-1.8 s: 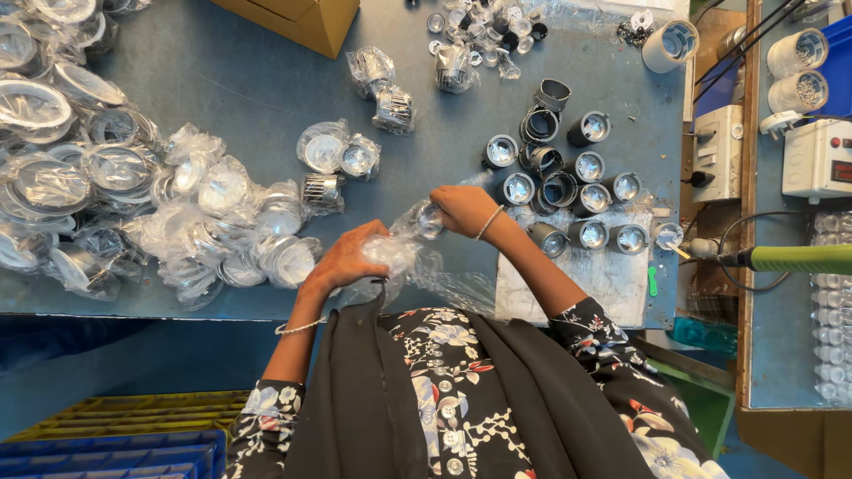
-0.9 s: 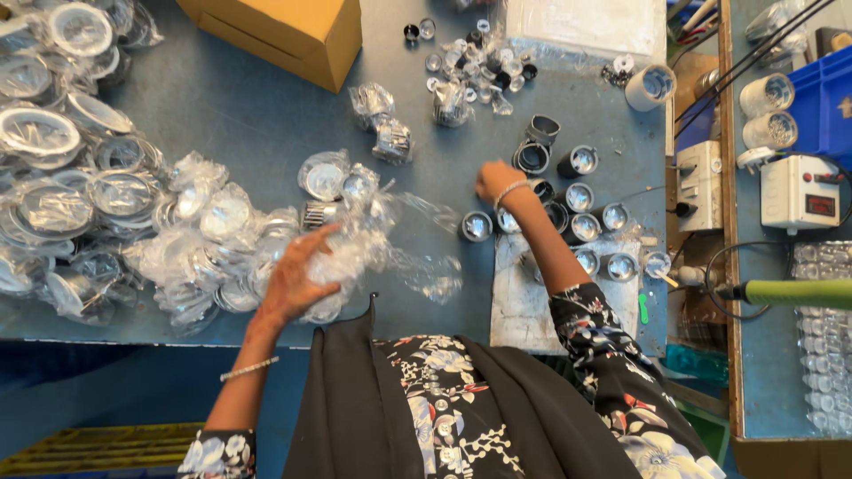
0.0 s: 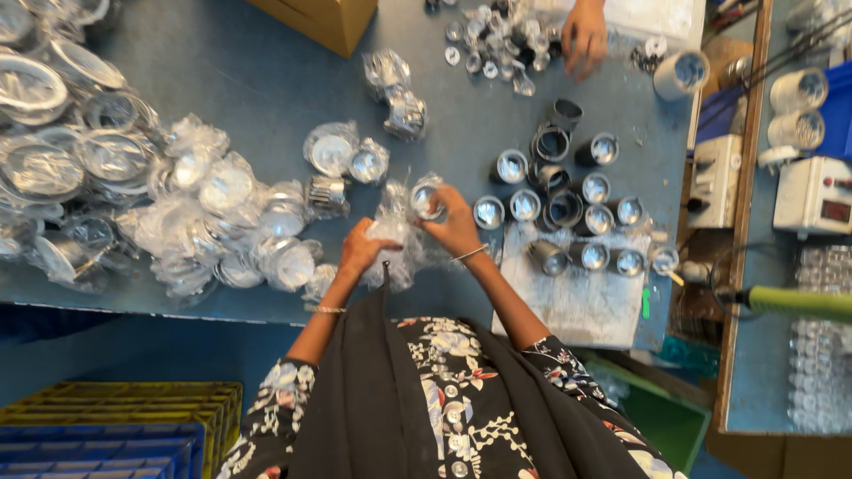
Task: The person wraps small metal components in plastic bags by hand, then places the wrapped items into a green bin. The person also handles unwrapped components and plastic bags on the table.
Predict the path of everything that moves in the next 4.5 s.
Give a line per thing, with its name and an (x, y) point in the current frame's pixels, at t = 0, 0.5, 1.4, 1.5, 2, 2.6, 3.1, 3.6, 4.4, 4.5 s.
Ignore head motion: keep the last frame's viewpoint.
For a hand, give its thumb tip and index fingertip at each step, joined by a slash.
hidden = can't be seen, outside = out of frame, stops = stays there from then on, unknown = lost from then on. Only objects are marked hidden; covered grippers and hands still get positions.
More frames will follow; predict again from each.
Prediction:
bunch of crumpled clear plastic bags: (391, 233) (389, 245) (388, 241) (386, 240) (411, 208) (428, 191) (418, 190) (405, 227) (417, 213) (408, 223)
dark cylindrical metal housing: (427, 200) (423, 219) (422, 222) (421, 220) (437, 222) (448, 220) (448, 222) (438, 240) (566, 195) (567, 174)
left hand: (398, 245)/(378, 233) (397, 234)/(376, 232) (397, 230)/(378, 226) (395, 223)/(369, 217) (429, 228)/(395, 205) (451, 216)/(424, 182) (439, 219)/(415, 185) (427, 214)/(388, 205) (430, 228)/(412, 204) (421, 240)/(407, 216)
right hand: (418, 223)/(435, 210) (420, 232)/(423, 219) (438, 227)/(434, 221) (438, 220)/(438, 217) (437, 209)/(433, 200) (455, 224)/(464, 221) (460, 252)/(466, 254) (449, 246)/(450, 232) (571, 194)/(578, 192) (572, 173)/(577, 169)

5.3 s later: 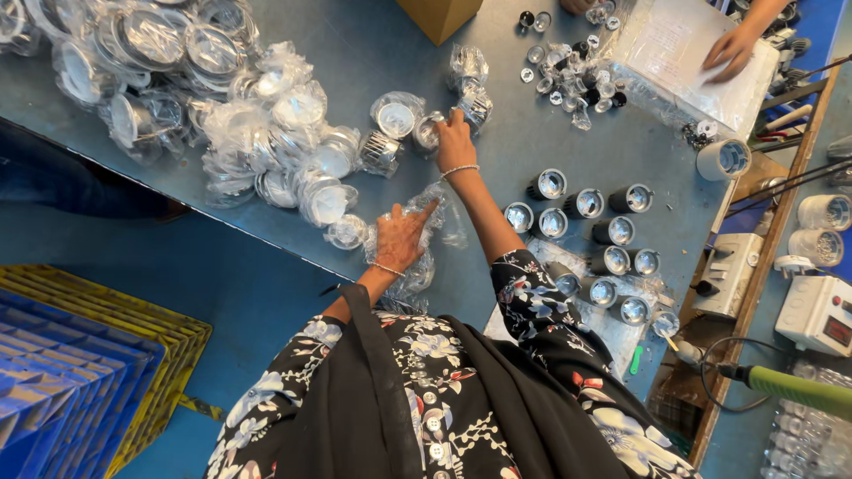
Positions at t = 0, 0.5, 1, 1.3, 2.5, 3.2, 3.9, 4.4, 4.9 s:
bunch of crumpled clear plastic bags: (413, 237) (413, 254) (424, 256) (428, 253) (412, 245) (404, 230) (423, 223) (424, 219) (431, 214)
dark cylindrical metal housing: (429, 132) (453, 205) (458, 218) (459, 220) (462, 226) (562, 141) (561, 150) stops
dark cylindrical metal housing: (474, 106) (474, 106) (474, 106) (474, 106) (474, 106) (474, 106) (462, 123) (458, 214) (453, 204)
left hand: (421, 250)/(433, 199) (424, 256)/(439, 190) (431, 257)/(445, 203) (433, 259)/(459, 210) (419, 257)/(427, 218) (404, 254)/(406, 213) (424, 240)/(420, 206) (439, 218)/(412, 194) (444, 207)/(410, 189)
right hand: (439, 132)/(432, 116) (460, 204)/(457, 198) (474, 197)/(472, 203) (463, 198)/(465, 204) (472, 226)/(459, 209) (574, 126)/(588, 127) (444, 134)/(459, 105) (452, 224)/(458, 210) (454, 209)/(454, 195)

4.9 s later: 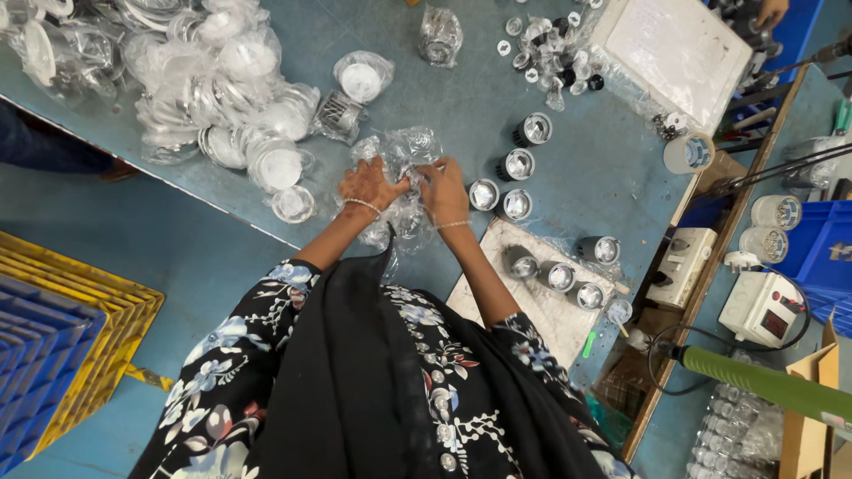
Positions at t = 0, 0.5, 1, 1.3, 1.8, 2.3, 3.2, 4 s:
bunch of crumpled clear plastic bags: (397, 189) (397, 185) (395, 177) (391, 180) (399, 177) (397, 176) (393, 175) (384, 170)
dark cylindrical metal housing: (418, 178) (405, 162) (415, 162) (411, 160) (414, 154) (415, 156) (413, 163) (548, 175)
left hand: (411, 182)/(377, 161) (402, 167)/(378, 158) (411, 170)/(379, 158) (412, 168)/(380, 159) (403, 154)/(382, 159) (398, 159)/(389, 160) (394, 165)/(388, 164) (375, 169)/(368, 168)
right hand: (420, 184)/(420, 169) (499, 134)/(497, 137) (416, 172)/(422, 159) (417, 158)/(420, 156) (461, 158)/(456, 154) (410, 149)/(429, 132) (423, 154)/(432, 163) (547, 250)/(567, 241)

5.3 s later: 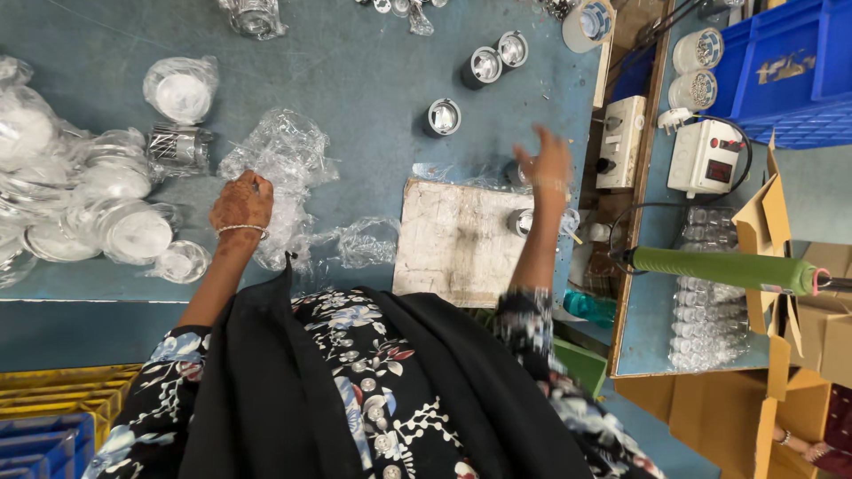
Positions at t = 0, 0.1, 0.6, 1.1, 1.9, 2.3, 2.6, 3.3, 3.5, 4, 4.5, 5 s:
bunch of crumpled clear plastic bags: (280, 173) (280, 175) (287, 164) (294, 169) (275, 189) (275, 198) (279, 211) (292, 213) (302, 216) (295, 212) stops
grey cylindrical metal housing: (522, 222) (522, 222) (518, 166) (444, 117) (444, 117) (444, 117) (444, 117) (444, 117) (444, 117) hidden hidden hidden
grey cylindrical metal housing: (519, 173) (519, 173) (520, 143) (488, 85) (488, 85) (488, 85) (488, 85) hidden hidden hidden hidden hidden
left hand: (262, 179)/(256, 183) (262, 181)/(257, 185) (273, 174)/(267, 175) (279, 175)/(273, 178) (280, 178)/(276, 178) (286, 188)/(291, 179) (285, 223)/(266, 178) (320, 220)/(291, 177) (312, 216)/(294, 189) (308, 206)/(290, 180) (304, 201)/(286, 176) (319, 223)/(289, 188)
right hand: (511, 144)/(536, 117) (506, 204)/(540, 173) (509, 152)/(524, 148) (434, 144)/(457, 116) (257, 199)/(236, 149) (294, 240)/(285, 208) (300, 226)/(282, 196) (290, 249)/(280, 179) (312, 231)/(334, 181) (307, 235)/(314, 228) (303, 229)/(314, 231) (291, 201)/(314, 201)

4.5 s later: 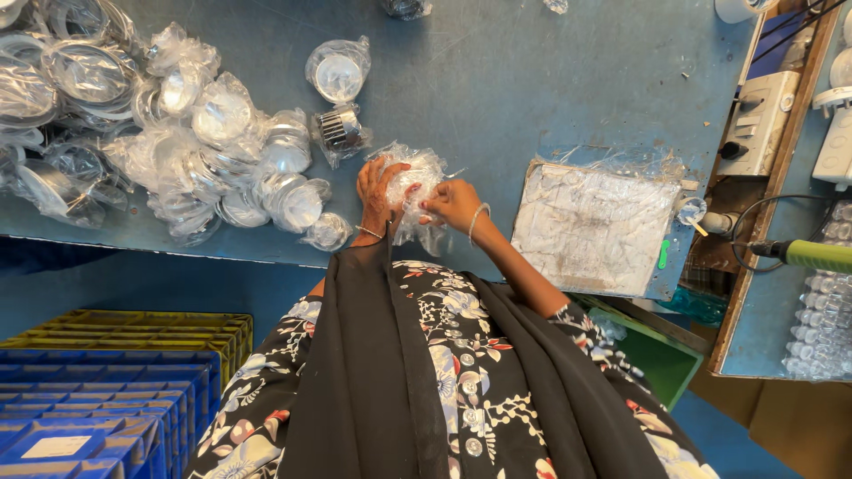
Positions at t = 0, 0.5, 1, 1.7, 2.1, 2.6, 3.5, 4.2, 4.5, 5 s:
bunch of crumpled clear plastic bags: (413, 186) (415, 190) (421, 186) (425, 187) stops
finned metal housing: (406, 7) (406, 7) (401, 26) (425, 123) (417, 124) (418, 129) (417, 128) (413, 127) (420, 120) (429, 124)
left hand: (427, 179)/(411, 154) (438, 200)/(412, 166) (437, 200)/(415, 174) (439, 197)/(425, 152) (442, 199)/(427, 150) (446, 195)/(416, 137) (445, 197)/(434, 161) (451, 193)/(421, 133) (451, 189)/(425, 139) (451, 188)/(429, 145)
right hand: (420, 205)/(428, 208) (416, 179)/(434, 179) (397, 17)/outside (433, 112)/(436, 104) (417, 117)/(420, 117) (415, 117)/(420, 111) (429, 113)/(421, 109) (418, 117)/(415, 108) (420, 104)/(416, 100) (427, 146)/(443, 127)

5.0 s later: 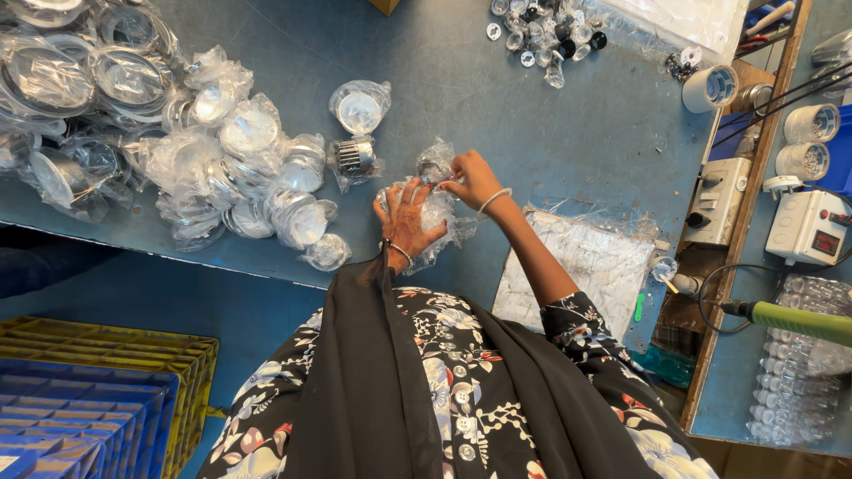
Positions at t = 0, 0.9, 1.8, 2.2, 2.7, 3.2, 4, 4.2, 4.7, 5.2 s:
finned metal housing: (435, 164) (438, 171) (453, 172) (442, 167) (483, 129) (488, 94) (522, 123) stops
finned metal housing in plastic bag: (354, 158) (354, 158) (354, 158) (354, 158) (354, 158) (354, 158) (352, 161) (386, 157) (432, 151) (432, 152)
clear plastic bag: hidden hidden (451, 178) (441, 172) (494, 173) (499, 165) stops
left hand: (447, 225)/(431, 183) (446, 228)/(433, 191) (450, 229)/(438, 171) (451, 232)/(449, 186) (446, 240)/(437, 208) (442, 239)/(433, 211) (451, 237)/(432, 190) (447, 241)/(433, 211) stops
right hand: (431, 183)/(447, 168) (440, 173)/(442, 158) (454, 152)/(454, 137) (435, 141)/(450, 150) (515, 154)/(525, 134) (476, 109)/(485, 54) (338, 168)/(343, 155) (383, 158)/(393, 148) (422, 160)/(424, 140) (429, 148)/(436, 137)

